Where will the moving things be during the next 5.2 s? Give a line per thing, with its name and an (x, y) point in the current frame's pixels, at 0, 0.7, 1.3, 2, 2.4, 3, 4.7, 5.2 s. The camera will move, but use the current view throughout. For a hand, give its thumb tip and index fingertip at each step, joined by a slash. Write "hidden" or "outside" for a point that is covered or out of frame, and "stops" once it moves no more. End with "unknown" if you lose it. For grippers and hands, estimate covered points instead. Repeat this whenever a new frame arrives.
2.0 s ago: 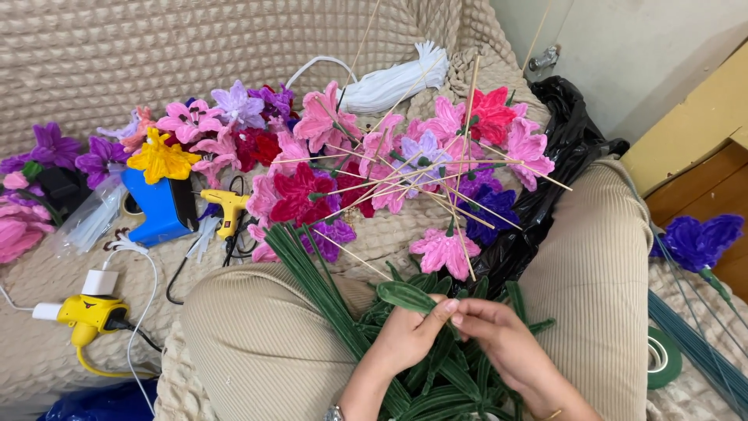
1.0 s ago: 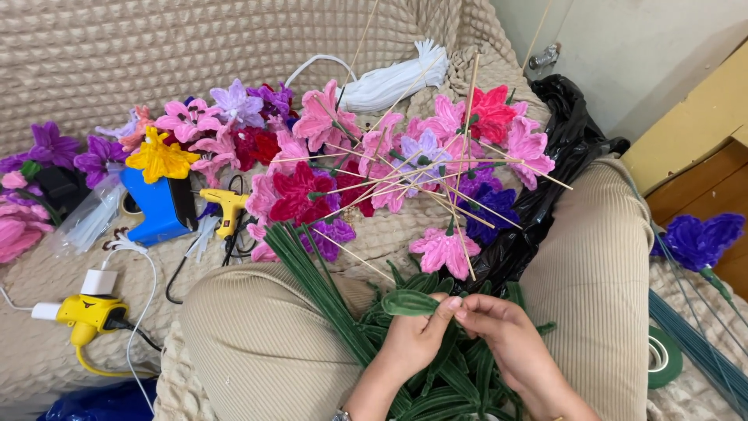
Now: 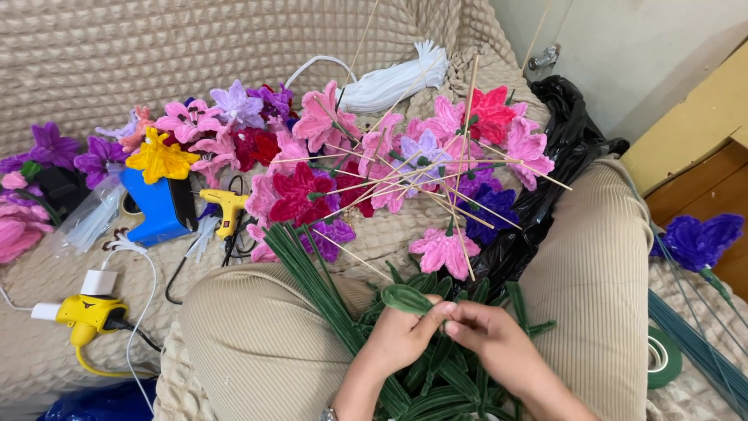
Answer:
green pipe-cleaner leaf: (411, 301) (398, 291) (391, 287) (426, 309) (466, 329) (516, 353) (514, 364) (510, 366)
left hand: (451, 303)/(433, 329) (444, 298)/(426, 322) (437, 293)/(420, 322) (460, 363)/(446, 373) (472, 373)/(443, 402) (498, 385)/(469, 414) (492, 380)/(498, 416) (496, 386)/(499, 377)
right hand: (444, 325)/(438, 332) (442, 323)/(443, 327) (444, 320)/(444, 305) (454, 306)/(438, 287) (473, 284)/(457, 278) (544, 306)/(571, 330) (528, 337)/(500, 334) (487, 342)/(513, 360)

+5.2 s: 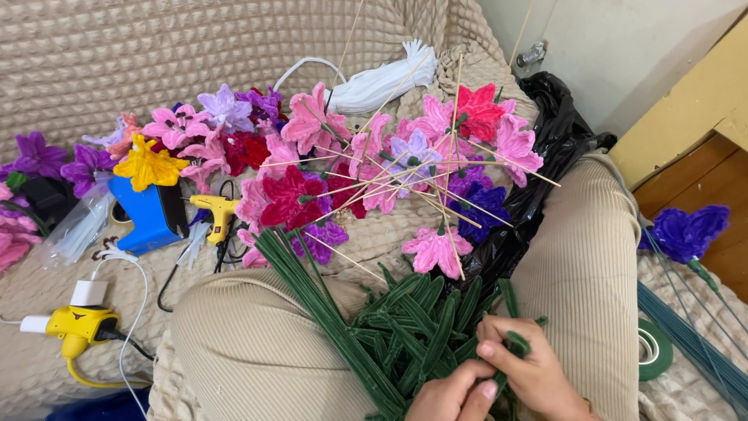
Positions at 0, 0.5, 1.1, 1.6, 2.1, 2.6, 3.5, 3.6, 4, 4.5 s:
green pipe-cleaner leaf: (503, 365) (495, 370) (493, 354) (496, 360) (472, 357) (467, 370) (455, 366) (458, 370) stops
left hand: (489, 385)/(492, 376) (487, 372)/(509, 396) (481, 383)/(493, 397) (487, 389)/(492, 411) (474, 350)/(493, 349) (465, 337)/(496, 366) (459, 342)/(462, 340) (462, 346)/(463, 340) (462, 352)/(455, 350) (468, 358)/(476, 366)
right hand: (478, 342)/(504, 359) (507, 332)/(503, 369) (526, 318)/(494, 358) (503, 319)/(501, 334) (474, 329)/(482, 341) (475, 328)/(447, 331) (465, 343)/(460, 328) (464, 342)/(464, 332) (464, 344)/(462, 318) (463, 345)/(456, 330)

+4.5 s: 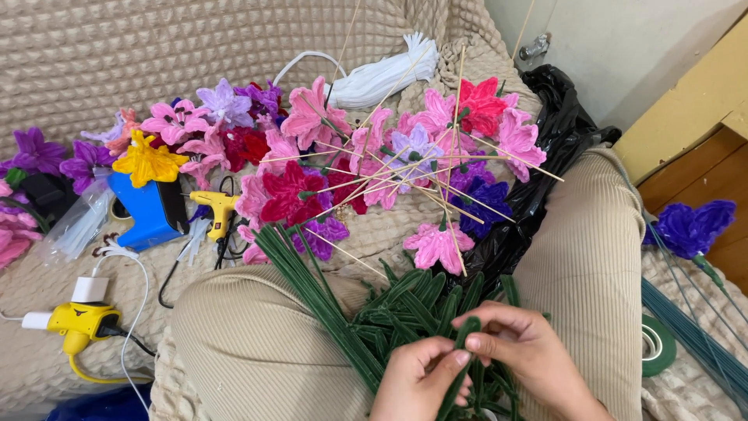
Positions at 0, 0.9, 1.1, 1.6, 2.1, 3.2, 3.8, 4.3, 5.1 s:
green pipe-cleaner leaf: (456, 372) (454, 334) (427, 329) stops
bundle of long green pipe cleaners: (325, 308) (325, 308) (325, 308) (325, 308) (327, 313) (294, 328) (289, 328) (301, 327) (313, 326)
small bunch of green pipe cleaners: hidden hidden hidden hidden hidden hidden hidden (370, 305) (446, 275)
left hand: (469, 355)/(477, 363) (460, 379)/(459, 405) (426, 345)/(392, 374) (301, 308)/(296, 310) (303, 253)/(263, 249) (282, 251)/(258, 221) (291, 255)/(287, 244) (311, 262)/(301, 256) (312, 250)/(245, 215)
right hand: (464, 342)/(457, 327) (515, 305)/(499, 282) (588, 293)/(587, 254) unknown

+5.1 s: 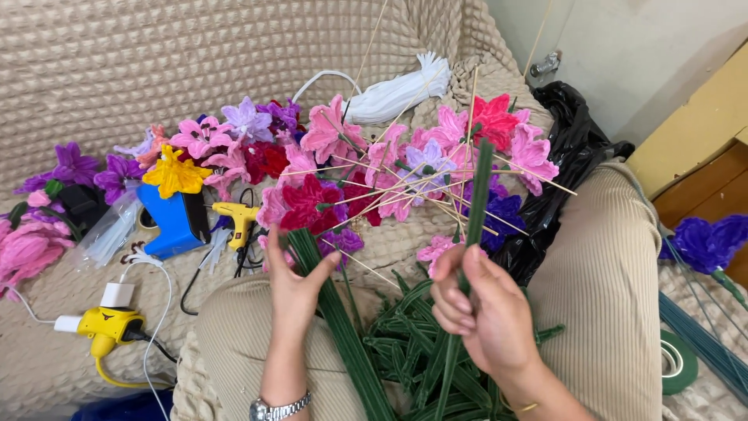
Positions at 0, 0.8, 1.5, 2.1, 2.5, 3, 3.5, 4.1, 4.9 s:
small bunch of green pipe cleaners: (465, 278) (324, 308) (388, 338) (399, 359) (399, 362) (398, 363) (398, 364) (406, 367) (410, 371)
left hand: (335, 255)/(272, 221) (293, 247)/(304, 226) (397, 313)/(401, 306) (419, 333)/(405, 325) (419, 333)/(408, 328) (417, 332)/(407, 327) (416, 332)/(408, 329) (415, 301)/(421, 317) (416, 301)/(416, 329)
right hand: (464, 253)/(436, 279) (366, 356)/(349, 318) (410, 295)/(393, 285) (427, 283)/(420, 288) (420, 293)/(412, 291) (420, 296)/(412, 292) (416, 301)/(406, 287) (420, 294)/(415, 282) (428, 288)/(422, 287)

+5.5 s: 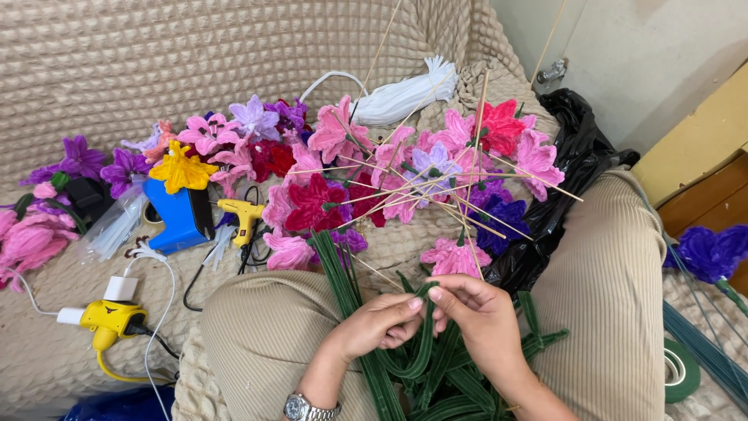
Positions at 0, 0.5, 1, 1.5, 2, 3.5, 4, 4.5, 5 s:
small bunch of green pipe cleaners: (413, 372) (413, 370) (422, 368) (453, 314) (448, 322) (475, 337) (480, 341) (499, 330) (548, 291)
left hand: (419, 302)/(425, 325) (423, 304)/(415, 328) (428, 306)/(442, 336) (437, 334)/(446, 300) (451, 314)/(456, 333) (459, 358)/(481, 373) (476, 345)/(481, 378) (483, 359)/(479, 400) (477, 380)/(486, 419)
right hand: (433, 293)/(427, 280) (429, 297)/(420, 282) (432, 292)/(425, 289) (489, 266)/(500, 249) (464, 274)/(471, 267) (494, 279)/(503, 271) (489, 287)/(492, 282) (518, 274)/(529, 255) (608, 216)/(628, 216)

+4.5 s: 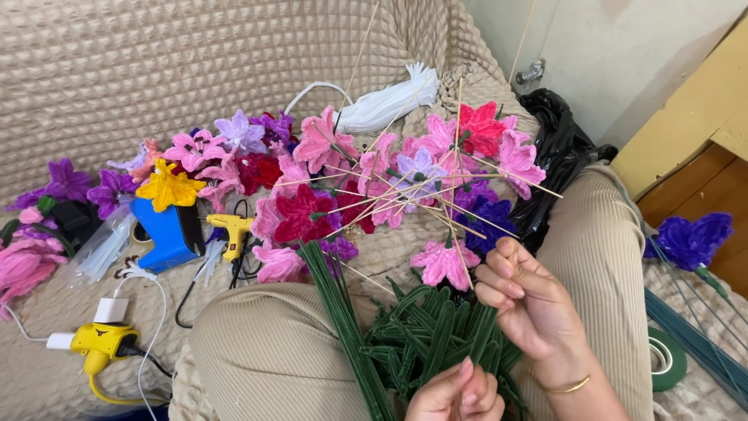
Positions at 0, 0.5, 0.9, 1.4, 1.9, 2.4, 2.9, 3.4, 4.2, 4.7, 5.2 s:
small bunch of green pipe cleaners: (483, 330) (527, 288) (500, 312) (492, 316) (494, 326) (485, 316) (400, 306) (425, 335) (443, 322) stops
left hand: (470, 360)/(467, 400) (465, 380)/(475, 420) (485, 355)/(471, 334) (487, 340)/(472, 328) (496, 359)/(472, 364) (472, 365)/(458, 365) (404, 321)/(399, 290) (410, 331)/(430, 310) (429, 335)/(433, 326) (423, 328)/(424, 319) (427, 330)/(427, 333)
right hand: (498, 273)/(507, 254) (580, 212)/(597, 211) (542, 242)/(563, 227) (523, 255)/(537, 239) (516, 262)/(521, 243) (542, 244)/(545, 233) (466, 294)/(461, 286) (446, 339)/(430, 322) (440, 326)/(437, 331) (443, 335)/(449, 326) (444, 334)/(441, 309)

